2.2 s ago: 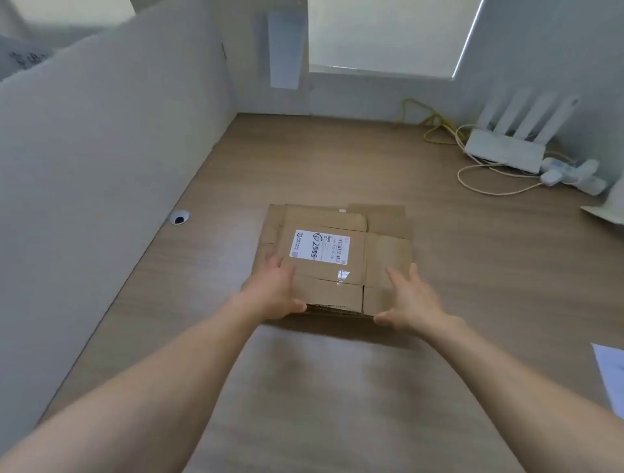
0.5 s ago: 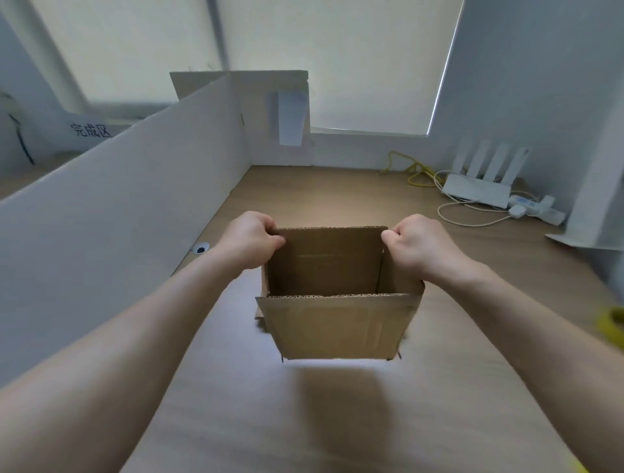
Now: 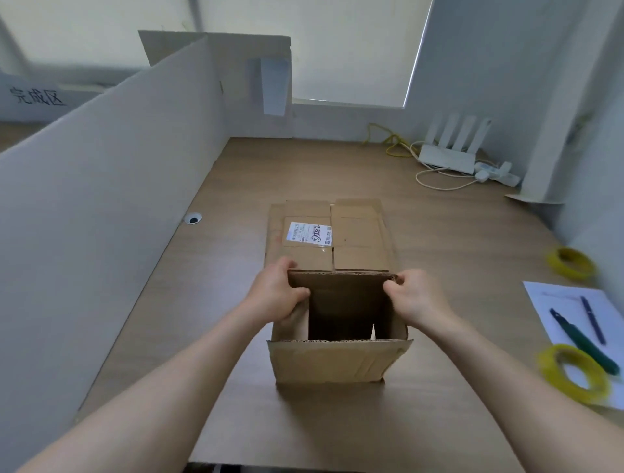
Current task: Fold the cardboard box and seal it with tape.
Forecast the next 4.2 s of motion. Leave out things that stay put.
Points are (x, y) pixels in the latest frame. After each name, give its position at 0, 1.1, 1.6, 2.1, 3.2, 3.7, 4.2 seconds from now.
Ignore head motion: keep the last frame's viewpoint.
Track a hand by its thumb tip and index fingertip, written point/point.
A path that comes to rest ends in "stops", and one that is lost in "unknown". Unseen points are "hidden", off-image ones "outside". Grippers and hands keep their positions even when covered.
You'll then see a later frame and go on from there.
small cardboard box: (339, 330) (352, 349) (348, 341) (347, 342) (351, 343) (356, 337) (366, 336)
left hand: (306, 291)/(298, 270) (312, 351)/(278, 312) (308, 328)/(303, 316) (304, 318)/(300, 317) (328, 343)/(332, 340) (357, 342)/(357, 342) (369, 339)/(359, 342)
right hand: (390, 283)/(396, 302) (398, 369)/(393, 321) (386, 336)/(384, 313) (388, 330)/(387, 323) (397, 335)/(397, 330) (432, 335)/(429, 321) (590, 401)/(578, 393)

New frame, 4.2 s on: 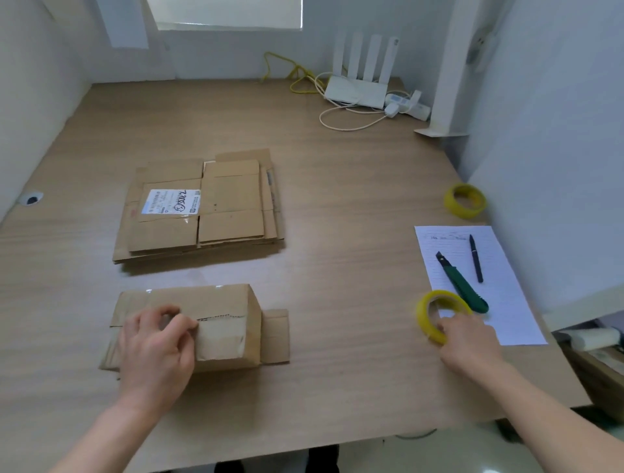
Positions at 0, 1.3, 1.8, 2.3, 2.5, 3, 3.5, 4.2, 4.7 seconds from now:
small cardboard box: (190, 327) (213, 323) (227, 325) (227, 334) stops
yellow tape roll: (444, 316) (338, 275) (201, 303) (195, 300) (191, 303) (177, 300) (174, 301) (150, 300) (152, 301)
left hand: (189, 331)/(191, 332) (194, 327)/(197, 328) (178, 327)/(178, 302) (165, 290)/(175, 270) (159, 279)/(168, 276) (150, 285)/(158, 287) (136, 287)/(143, 300) (101, 293)/(102, 305) (99, 302)/(102, 314)
right hand: (449, 344)/(441, 337) (337, 291)/(339, 291) (199, 300)/(201, 302) (182, 292)/(183, 298) (175, 296)/(172, 299) (143, 304)/(161, 297) (153, 324)/(175, 293) (129, 323)/(166, 301) (135, 310)/(164, 294)

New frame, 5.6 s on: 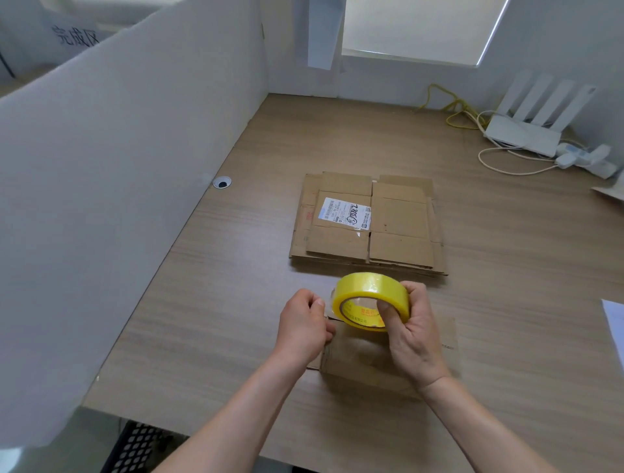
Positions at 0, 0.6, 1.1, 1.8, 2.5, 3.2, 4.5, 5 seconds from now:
yellow tape roll: (371, 301) (369, 315) (375, 318) (370, 317) (368, 317) (452, 339) (511, 389) (500, 392)
left hand: (312, 299)/(320, 309) (314, 305)/(320, 317) (312, 310)/(319, 319) (321, 315)/(325, 324) (326, 314)/(329, 315) (326, 310)/(315, 305) (332, 309)/(318, 304) (332, 310)/(321, 306)
right hand: (378, 299)/(391, 295) (376, 331)/(380, 319) (384, 328)/(393, 325) (382, 329)/(387, 315) (382, 333)/(387, 313) (444, 343)/(454, 329) (467, 367)/(502, 370) (461, 374)/(482, 372)

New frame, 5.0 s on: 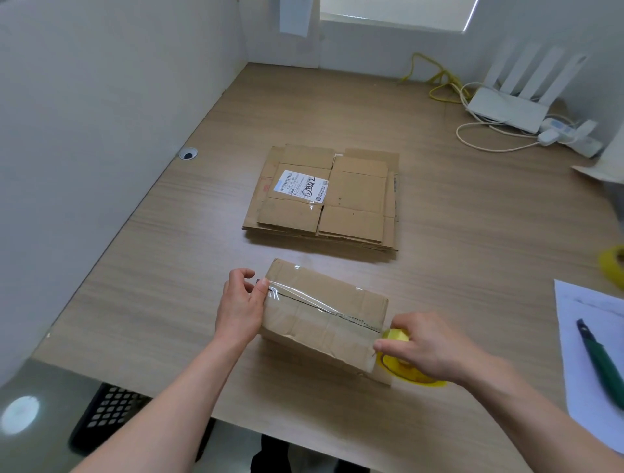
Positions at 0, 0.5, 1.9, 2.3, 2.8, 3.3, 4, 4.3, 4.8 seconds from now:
small cardboard box: (324, 317) (326, 317) (379, 314) (458, 325) (490, 316) (503, 302) (518, 289) stops
yellow tape roll: (409, 359) (408, 356) (418, 418) (493, 428) (520, 421) (526, 406) (499, 391) (495, 386) (495, 378)
left hand: (263, 277)/(254, 273) (270, 275)/(261, 260) (403, 320)/(396, 279) (474, 330)/(456, 299) (496, 364)/(491, 360) (519, 377)/(485, 352) (487, 350)/(498, 355) (491, 347)/(496, 352) (491, 344)/(497, 346)
right hand: (373, 340)/(399, 341) (374, 340)/(378, 327) (409, 367)/(406, 378) (482, 376)/(481, 391) (512, 371)/(503, 374) (526, 333)/(521, 343) (524, 322)/(527, 345) (522, 322)/(528, 346) (607, 381)/(613, 369)

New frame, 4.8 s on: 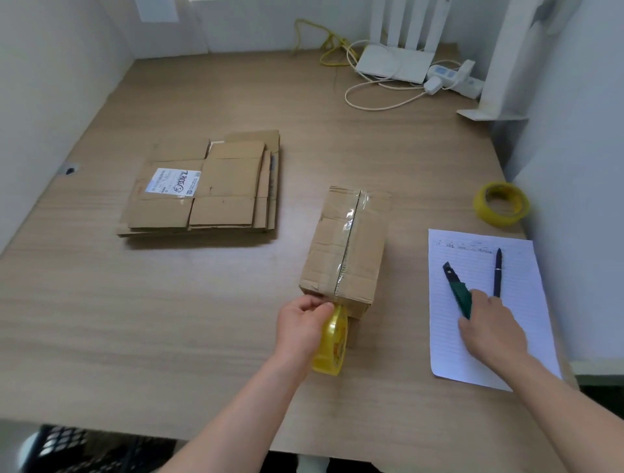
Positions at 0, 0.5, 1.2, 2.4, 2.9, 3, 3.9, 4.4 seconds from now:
yellow tape roll: (331, 339) (326, 339) (326, 347) (317, 373) (344, 364) (350, 362) (384, 365) (358, 371)
green utility knife: (461, 295) (390, 330) (357, 325) (438, 348) stops
left hand: (331, 306)/(331, 308) (332, 304)/(331, 307) (332, 306)/(329, 313) (326, 334)/(330, 338) (353, 319)/(355, 322) (356, 320)/(359, 322) (357, 326)/(351, 302) (336, 317)/(334, 326)
right hand: (466, 318)/(475, 306) (393, 341)/(383, 317) (372, 334)/(361, 310) (392, 331)/(396, 317) (341, 348)/(335, 320) (348, 345)/(338, 323) (368, 325)/(365, 336) (344, 346)/(343, 314)

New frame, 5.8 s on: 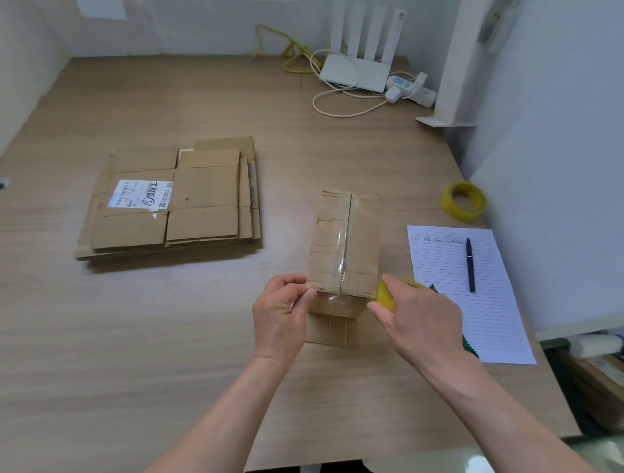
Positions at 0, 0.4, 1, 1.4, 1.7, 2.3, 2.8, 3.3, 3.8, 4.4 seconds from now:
small cardboard box: (344, 254) (344, 253) (342, 250) (341, 250) (344, 250) (353, 244) (360, 234) stops
yellow tape roll: (398, 295) (396, 296) (391, 295) (391, 298) (410, 287) (383, 304) (382, 303) (382, 318) (373, 314) (367, 316)
green utility knife: (466, 345) (466, 345) (466, 345) (466, 345) (466, 345) (466, 345) (466, 345) (461, 319) (449, 282) (409, 277)
left hand: (309, 292)/(313, 293) (311, 291)/(314, 289) (319, 291)/(310, 265) (316, 286)/(309, 277) (316, 286)/(311, 278) (314, 263)/(292, 261) (381, 304)/(374, 299) (371, 305)/(364, 296) (356, 288)/(354, 291) (346, 282)/(348, 289)
right hand: (368, 296)/(386, 290) (366, 295)/(377, 284) (367, 291)/(377, 286) (371, 314)/(370, 273) (386, 304)/(376, 257) (367, 304)/(364, 274) (384, 317)/(368, 285) (439, 315)/(447, 296) (445, 299)/(438, 301) (399, 279)/(389, 270)

